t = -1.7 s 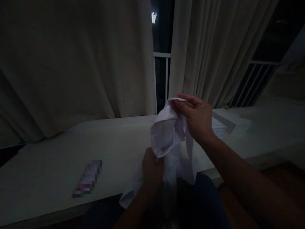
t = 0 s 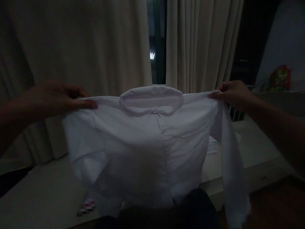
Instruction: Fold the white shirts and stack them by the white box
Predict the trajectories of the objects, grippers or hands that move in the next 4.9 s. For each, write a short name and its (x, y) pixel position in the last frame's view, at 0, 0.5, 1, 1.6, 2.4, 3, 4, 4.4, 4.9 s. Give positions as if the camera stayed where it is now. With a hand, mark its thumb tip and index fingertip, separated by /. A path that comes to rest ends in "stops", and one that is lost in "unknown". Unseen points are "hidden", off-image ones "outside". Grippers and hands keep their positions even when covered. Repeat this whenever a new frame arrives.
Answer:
white long-sleeved collared shirt: (155, 156) (150, 164) (142, 166) (143, 162) (154, 171) (156, 183) (156, 177) (156, 177) (157, 175)
left hand: (98, 99)/(87, 100) (98, 101)/(99, 107) (101, 112)/(101, 116) (102, 109)/(102, 111) (129, 140)/(128, 144) (139, 157)/(139, 157) (151, 151)/(149, 153) (153, 157)/(153, 156) (151, 153)/(152, 154)
right hand: (209, 95)/(215, 95) (199, 104)/(200, 109) (190, 113)/(190, 116) (192, 116)/(195, 113) (177, 136)/(178, 135) (170, 151)/(170, 149) (160, 154)/(159, 153) (155, 156)/(156, 157) (157, 153)/(157, 153)

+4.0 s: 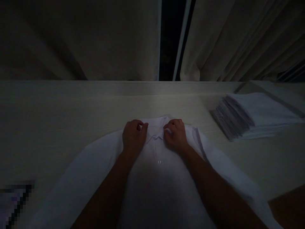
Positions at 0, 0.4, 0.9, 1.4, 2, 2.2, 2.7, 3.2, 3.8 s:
white long-sleeved collared shirt: (158, 188) (159, 185) (160, 182) (158, 181) (156, 180) (157, 179) (156, 179) (156, 179) (147, 186)
left hand: (146, 125)/(143, 126) (152, 136)/(152, 134) (148, 128)/(150, 128) (139, 126)/(138, 123) (143, 125)/(142, 125) (154, 132)/(152, 133) (141, 127)/(142, 121) (133, 126)/(134, 126) (104, 145)/(99, 143)
right hand: (166, 131)/(164, 128) (157, 136)/(158, 135) (160, 130)/(159, 129) (169, 126)/(168, 120) (167, 126)/(166, 125) (161, 132)/(159, 129) (163, 129)/(164, 121) (170, 127)/(168, 125) (169, 127)/(167, 125)

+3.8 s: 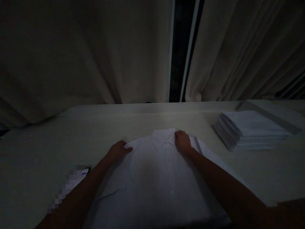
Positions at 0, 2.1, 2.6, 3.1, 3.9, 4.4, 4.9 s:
white long-sleeved collared shirt: (160, 181) (164, 188) (164, 192) (164, 198) (166, 197) (168, 197) (167, 190)
right hand: (177, 136)/(175, 135) (223, 183)/(224, 187) unknown

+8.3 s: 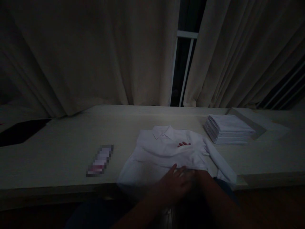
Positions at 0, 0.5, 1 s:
left hand: (184, 186)/(189, 184) (148, 167)/(149, 160) (133, 159)/(134, 159)

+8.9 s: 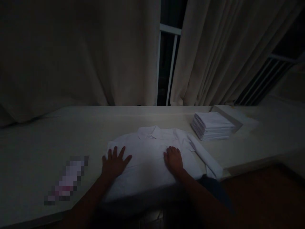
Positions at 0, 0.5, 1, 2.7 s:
white long-sleeved collared shirt: (150, 164) (154, 164) (152, 163) (156, 164)
right hand: (166, 153)/(167, 150) (175, 148)/(179, 144) (184, 148)/(186, 143) (219, 174)/(219, 177)

